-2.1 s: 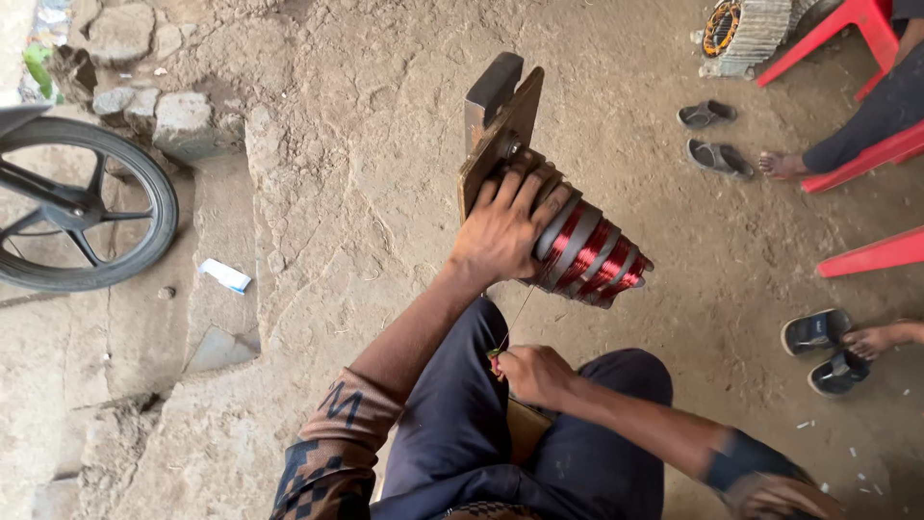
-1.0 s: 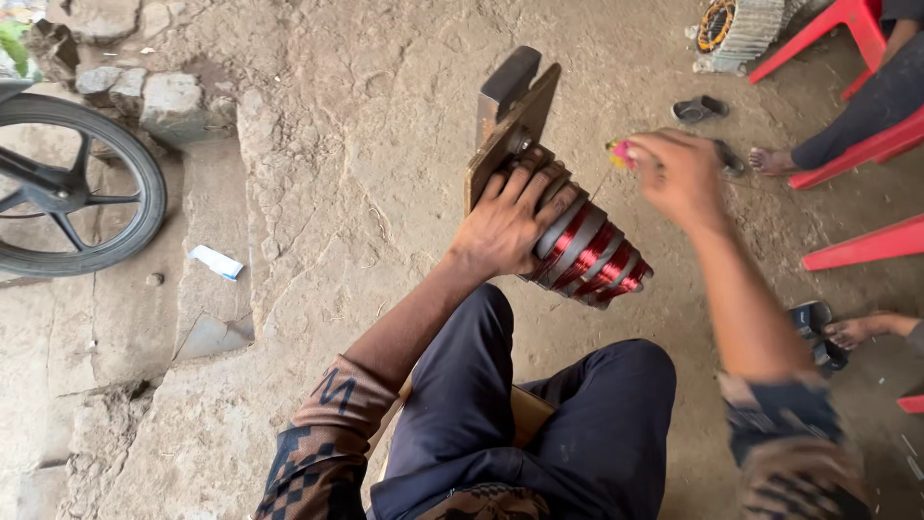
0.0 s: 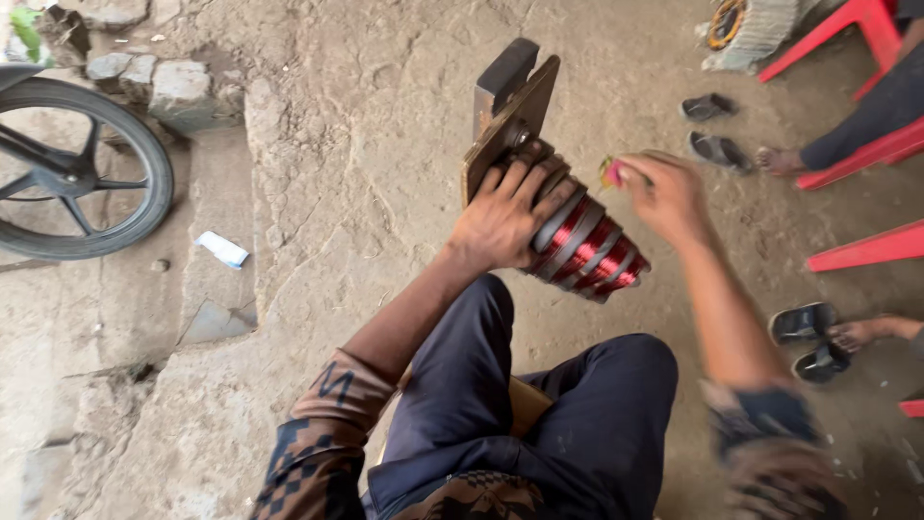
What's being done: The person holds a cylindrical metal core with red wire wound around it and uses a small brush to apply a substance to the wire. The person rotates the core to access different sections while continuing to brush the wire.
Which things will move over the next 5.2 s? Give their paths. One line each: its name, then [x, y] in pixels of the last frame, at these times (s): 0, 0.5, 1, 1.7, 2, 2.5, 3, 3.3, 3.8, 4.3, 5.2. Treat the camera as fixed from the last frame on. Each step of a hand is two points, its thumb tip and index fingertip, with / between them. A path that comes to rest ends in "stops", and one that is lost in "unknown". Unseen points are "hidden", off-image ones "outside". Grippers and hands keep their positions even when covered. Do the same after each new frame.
stepped coil form with red wire and wooden base: [550, 208] [553, 222] [555, 219] [552, 209] [558, 205] [567, 208] [554, 196] [560, 184] [574, 214] [558, 237] [561, 214]
small pink and yellow brush pad: [611, 172] [605, 185] [603, 201] [506, 326] [544, 271] [605, 186] [571, 253] [575, 272] [623, 218] [625, 201] [629, 173]
left hand: [536, 251]/[571, 182] [533, 261]/[573, 190] [532, 265]/[578, 190] [535, 256]/[575, 176] [536, 261]/[581, 181] [550, 252]/[587, 177] [545, 245]/[569, 164] [549, 230]/[573, 150] [569, 256]/[596, 181] [568, 300]/[584, 221] [536, 277]/[583, 189]
right hand: [618, 206]/[611, 202] [622, 213]/[612, 204] [625, 197]/[628, 202] [517, 328]/[524, 330] [599, 208]/[598, 208] [626, 198]/[625, 198] [580, 252]/[576, 254] [584, 264]/[579, 269] [642, 221]/[635, 211] [582, 264]/[577, 262] [655, 177]/[644, 179]

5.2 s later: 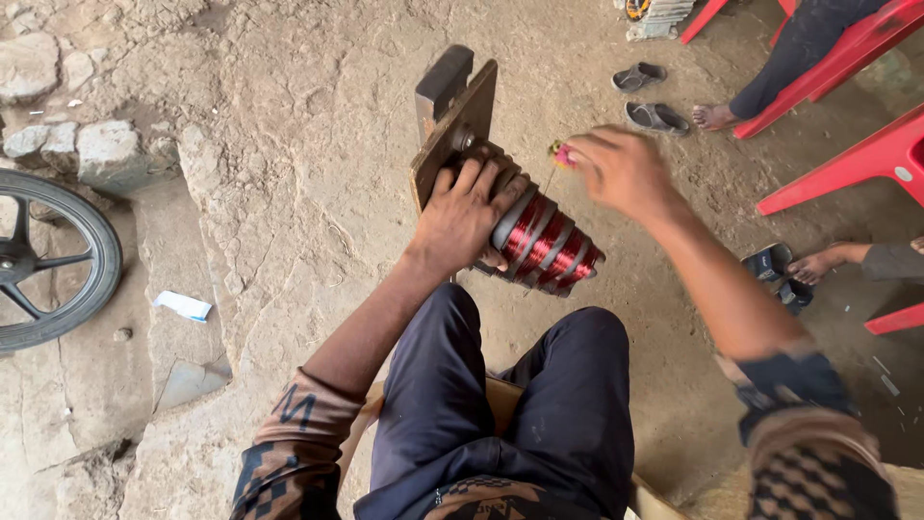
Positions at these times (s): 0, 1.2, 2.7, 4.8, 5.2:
stepped coil form with red wire and wooden base: [504, 207] [498, 221] [488, 217] [487, 215] [495, 210]
small pink and yellow brush pad: [563, 155] [547, 178] [524, 244] [526, 228] [482, 356]
left hand: [493, 272]/[520, 178] [498, 276]/[510, 180] [491, 263]/[506, 180] [490, 258]/[497, 174] [490, 246]/[500, 177]
right hand: [588, 154]/[578, 158] [570, 172]/[568, 175] [545, 241]/[535, 228] [545, 232]/[529, 225] [506, 350]/[499, 347]

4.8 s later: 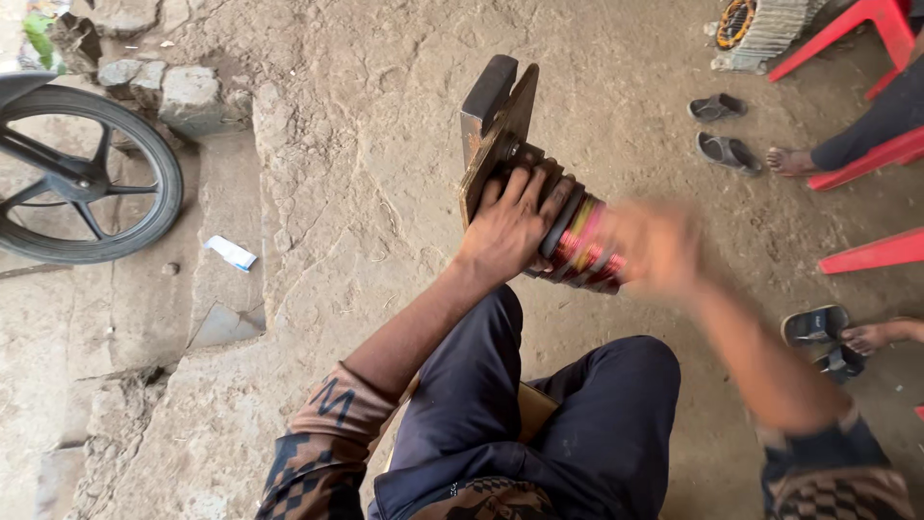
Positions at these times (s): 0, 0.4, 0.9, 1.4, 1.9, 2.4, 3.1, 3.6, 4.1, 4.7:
stepped coil form with red wire and wooden base: [549, 211] [557, 207] [551, 202] [546, 204] [551, 200] [553, 203] [559, 194] [565, 185] [587, 200] [595, 213]
small pink and yellow brush pad: [585, 231] [508, 349] [501, 342] [514, 320] [554, 256] [603, 176] hidden hidden [552, 277] [598, 243]
left hand: [541, 253]/[569, 172] [544, 242]/[570, 175] [546, 236]/[573, 164] [539, 235]/[563, 167] [534, 206]/[561, 159] [535, 208]/[556, 159] [536, 209]/[565, 151] [541, 208]/[570, 135] [573, 219]/[594, 139] [564, 261]/[519, 180]
right hand: [604, 238]/[588, 229] [533, 349]/[527, 344] [518, 346]/[517, 346] [525, 314]/[528, 313] [557, 235]/[555, 235] [610, 176]/[607, 168] [584, 207]/[579, 191] [556, 249]/[555, 222] [543, 286]/[554, 295] [615, 244]/[602, 226]

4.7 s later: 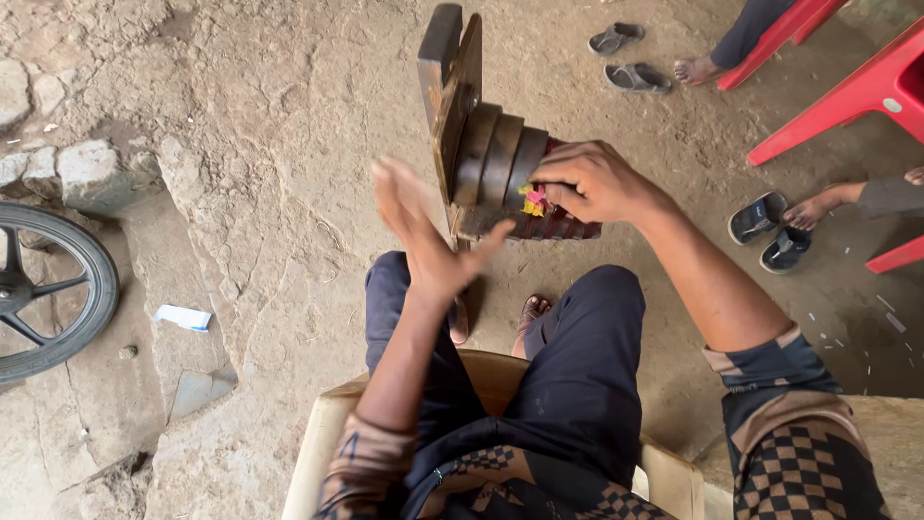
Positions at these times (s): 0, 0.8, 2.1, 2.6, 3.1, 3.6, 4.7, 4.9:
stepped coil form with red wire and wooden base: [517, 170] [503, 183] [497, 153] [511, 184] [485, 192] [495, 169] [503, 177] [495, 185]
small pink and yellow brush pad: [533, 199] [511, 213] [504, 237] [521, 138] [513, 143] [494, 277] [480, 311] [509, 185]
left hand: [507, 224]/[438, 162] [503, 226]/[428, 179] [490, 189]/[417, 134] [498, 231]/[432, 169] [430, 161]/[398, 131] [442, 136]/[402, 107] [448, 146]/[409, 119] [450, 151]/[419, 124]
right hand: [548, 195]/[532, 183] [522, 208]/[510, 198] [506, 237]/[508, 236] [531, 149]/[524, 148] [524, 139]/[514, 133] [504, 282]/[503, 279] [488, 310]/[483, 312] [524, 203]/[529, 204]

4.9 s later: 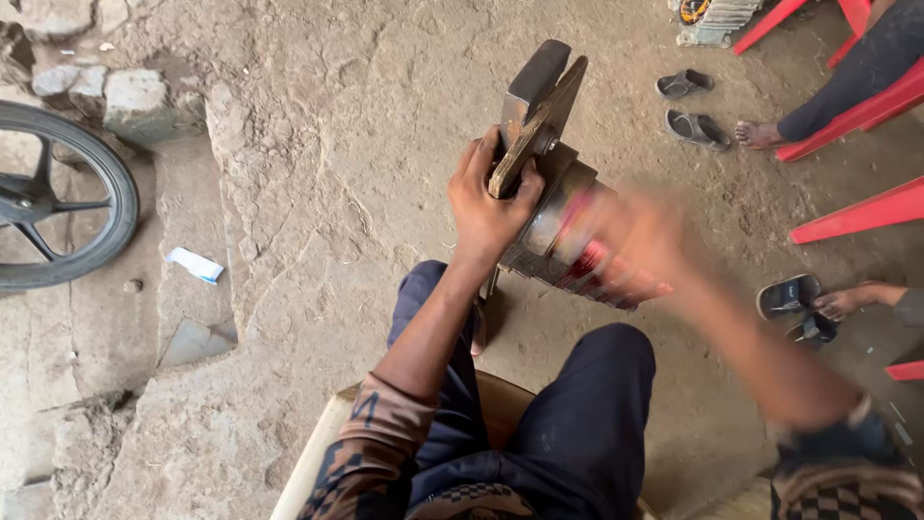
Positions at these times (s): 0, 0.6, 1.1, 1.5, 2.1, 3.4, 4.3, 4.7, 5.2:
stepped coil form with red wire and wooden base: [570, 215] [587, 219] [595, 210] [597, 230] [575, 229] [552, 241] [556, 220] [578, 204] [565, 224]
small pink and yellow brush pad: [572, 209] [629, 155] [629, 168] [612, 200] [593, 236] [592, 253] hidden hidden hidden
left hand: [531, 167]/[507, 130] [540, 170]/[517, 127] [552, 165]/[524, 115] [562, 175]/[544, 130] [538, 175]/[500, 133] [516, 189]/[471, 153] [516, 165]/[484, 121] [534, 143]/[506, 101] [520, 172]/[487, 133]
right hand: [582, 232]/[586, 234] [630, 168]/[620, 165] [632, 192]/[637, 180] [580, 246]/[578, 233] [581, 247]/[586, 232] [572, 271]/[581, 249] [567, 244]/[569, 227] [555, 235]/[553, 222] [563, 262]/[557, 248]

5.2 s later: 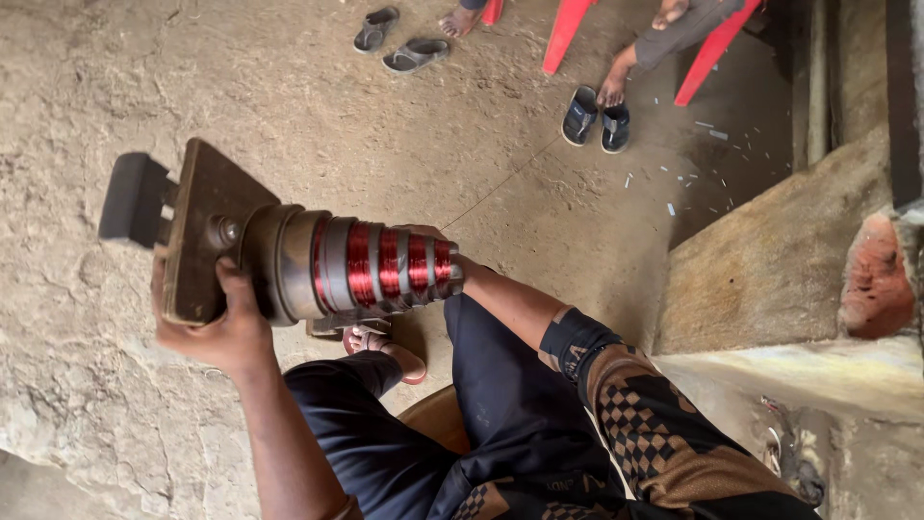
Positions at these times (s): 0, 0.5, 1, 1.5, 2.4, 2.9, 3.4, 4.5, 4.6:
stepped coil form with red wire and wooden base: [313, 260] [296, 271] [306, 266] [379, 261] [365, 264] [355, 267] [355, 262] [347, 257] [342, 254]
left hand: [222, 265]/[162, 263] [208, 280]/[153, 301] [222, 275]/[154, 280] [303, 250]/[258, 230] [286, 250]/[238, 235] [272, 260]/[226, 246] [274, 256]/[228, 244] [263, 251]/[211, 236] [259, 249]/[206, 233]
right hand: [374, 269]/[362, 263] [384, 236]/[386, 247] [394, 242]/[389, 244] [408, 258]/[398, 261] [389, 262]/[381, 266] [382, 265]/[376, 272] [381, 263]/[375, 271] [380, 255]/[376, 265] [378, 253]/[376, 262]

